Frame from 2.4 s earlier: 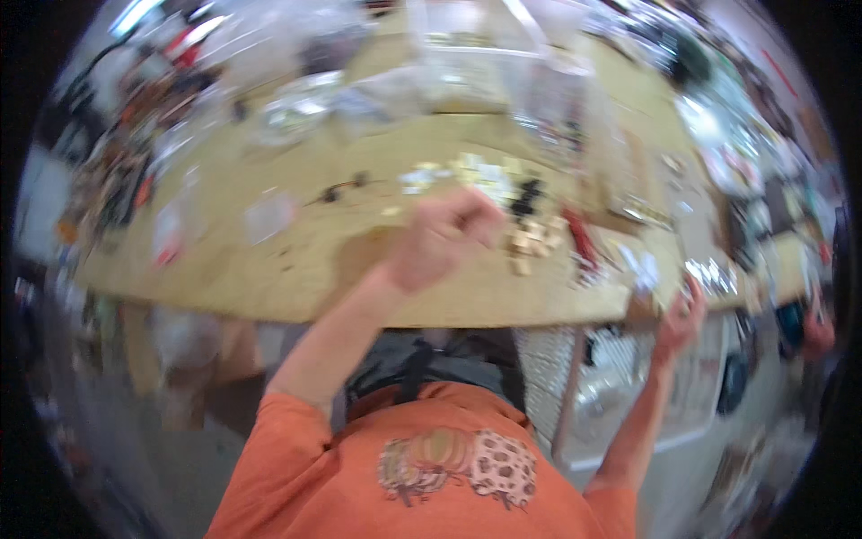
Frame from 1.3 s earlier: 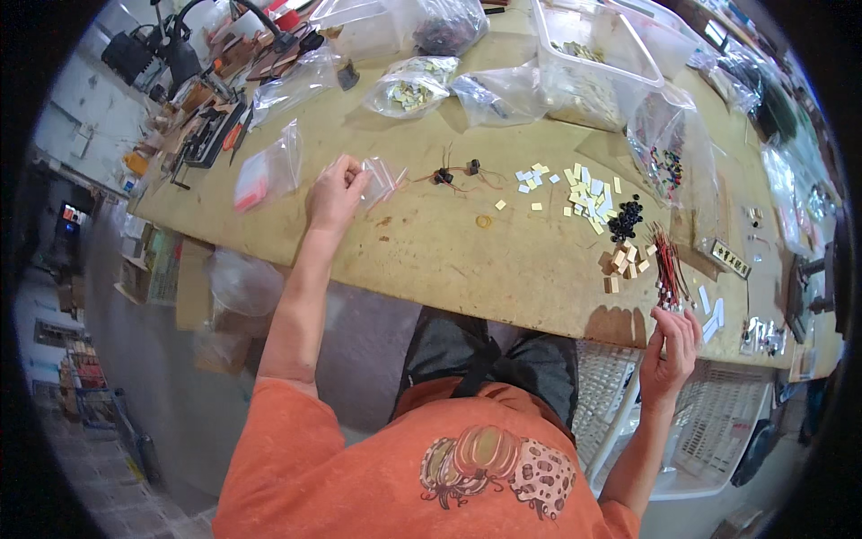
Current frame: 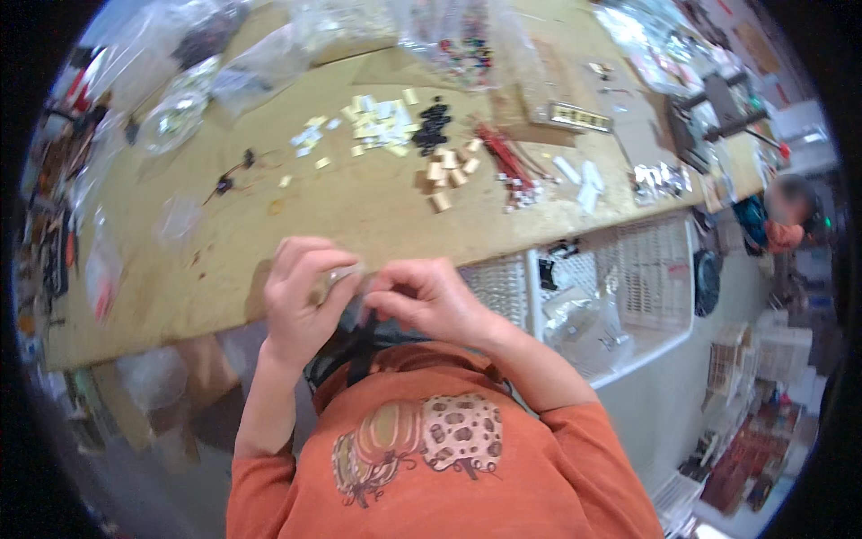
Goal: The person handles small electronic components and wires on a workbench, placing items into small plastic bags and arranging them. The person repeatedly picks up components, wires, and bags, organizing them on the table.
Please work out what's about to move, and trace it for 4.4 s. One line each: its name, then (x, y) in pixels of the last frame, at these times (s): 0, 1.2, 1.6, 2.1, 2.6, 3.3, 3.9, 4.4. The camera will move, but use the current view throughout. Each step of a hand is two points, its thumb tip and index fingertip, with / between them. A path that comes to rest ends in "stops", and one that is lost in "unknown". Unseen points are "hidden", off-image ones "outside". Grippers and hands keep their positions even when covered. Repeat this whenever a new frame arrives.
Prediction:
small clear zip bag: (350, 283) (403, 279) (372, 243) (367, 245) (365, 245) (369, 249) (394, 273) (402, 284)
long white strip: (567, 170) (567, 170) (565, 169) (560, 174) (559, 168) (516, 193) (437, 239) hidden
left hand: (362, 277)/(351, 267) (375, 296)/(374, 298) (351, 262)/(344, 263) (354, 264)/(349, 263) (354, 264)/(348, 263) (355, 262)/(348, 260) (406, 288)/(395, 288) (404, 308)/(401, 302)
right hand: (374, 295)/(380, 306) (399, 267)/(402, 284) (571, 172)/(578, 168) (569, 180)/(571, 174) (566, 176)/(556, 162) (568, 173)/(564, 165) (467, 222)/(476, 209) (434, 303)/(423, 285)

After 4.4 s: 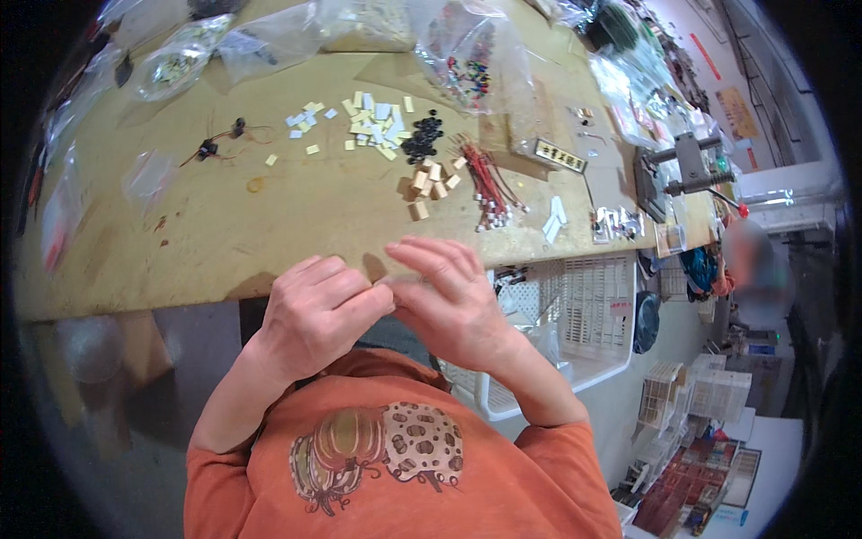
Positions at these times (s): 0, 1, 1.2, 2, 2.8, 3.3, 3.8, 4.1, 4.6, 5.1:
small clear zip bag: (395, 280) (387, 276) (402, 272) (392, 296) (394, 299) (394, 300) (391, 302) (393, 315) (426, 306) (432, 288)
red and black wire with white connector: (506, 186) (536, 179) (540, 202) (393, 271) hidden hidden hidden hidden hidden hidden
left hand: (376, 307)/(376, 301) (368, 297)/(362, 294) (376, 296)/(370, 293) (390, 297)/(370, 299) (389, 301)/(376, 300) (385, 317)/(379, 310) (382, 299)/(373, 290) (386, 312)/(381, 304) (412, 302)/(412, 292) (414, 188)/(408, 170)
right hand: (403, 307)/(397, 287) (545, 185)/(548, 183) (542, 203)/(541, 191) (401, 303)/(400, 292) (397, 318)/(397, 306) (411, 303)/(411, 296) (406, 312)/(396, 296) (414, 322)/(406, 314) (433, 321)/(438, 307) (451, 304)/(457, 297)

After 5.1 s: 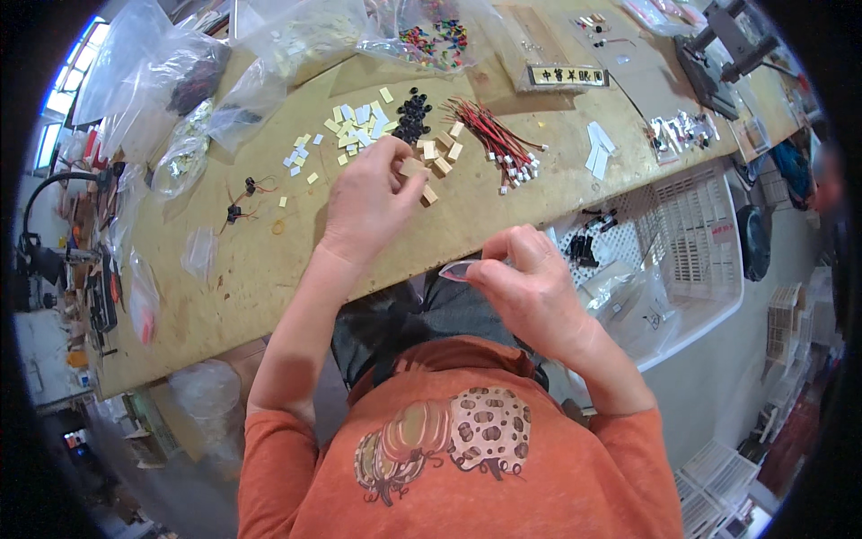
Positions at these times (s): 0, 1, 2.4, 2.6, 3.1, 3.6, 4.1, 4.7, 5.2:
small clear zip bag: (458, 272) (400, 301) (378, 292) (376, 278) (384, 255) (379, 267) (398, 275) (455, 260) (439, 254)
small wooden block: (411, 167) (375, 299) (361, 286) (366, 278) (372, 276) hidden hidden hidden hidden
left hand: (420, 174)/(408, 158) (380, 310)/(384, 286) (377, 297)/(373, 278) (367, 287)/(370, 264) (361, 271)/(372, 253) (359, 279)/(364, 263) (382, 254)/(389, 244) (398, 137)/(399, 129) (403, 128)/(408, 119)
right hand: (484, 284)/(487, 276) (429, 314)/(415, 309) (409, 311)/(394, 300) (411, 296)/(397, 289) (406, 280)/(395, 266) (397, 291)/(390, 281) (431, 293)/(414, 279) (476, 288)/(467, 267) (461, 276)/(453, 261)

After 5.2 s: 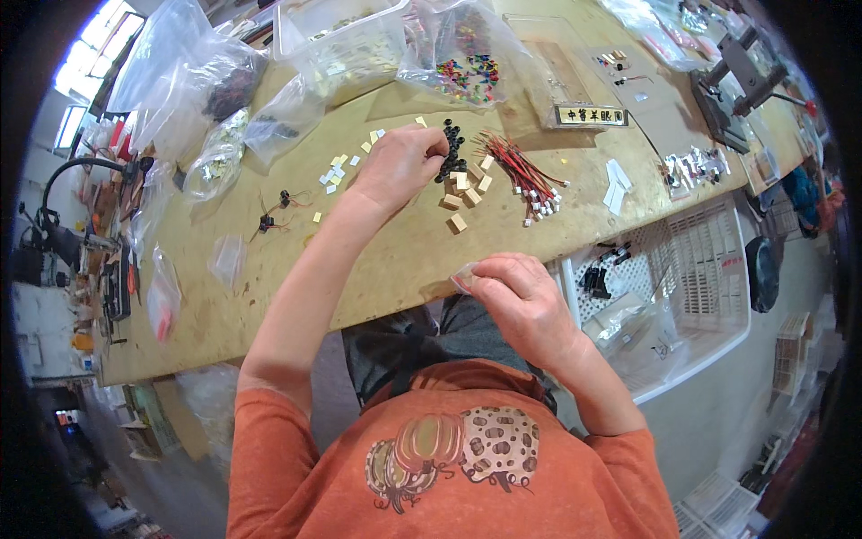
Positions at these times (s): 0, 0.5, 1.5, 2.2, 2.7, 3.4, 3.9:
small clear zip bag: (465, 279) (466, 271) (426, 294) (449, 299) (443, 299) (404, 305) (404, 308)
small wooden block: hidden hidden (437, 291) (461, 299) (459, 299) hidden hidden
small black round component: (439, 152) (435, 189) (423, 290) (453, 299) (446, 297) hidden hidden
small yellow pad: (317, 217) (317, 217) (326, 216) (414, 185) (409, 222) (400, 297) hidden
left hand: (434, 157)/(439, 149) (442, 175)/(441, 166) (319, 221)/(312, 217) (409, 189)/(405, 179) (398, 226)/(392, 214) (395, 304)/(392, 293) (311, 253)/(311, 241)
right hand: (484, 300)/(478, 285) (482, 290)/(477, 276) (445, 315)/(431, 300) (464, 323)/(459, 306) (463, 323)/(453, 305) (418, 323)/(417, 309) (425, 322)/(416, 312)

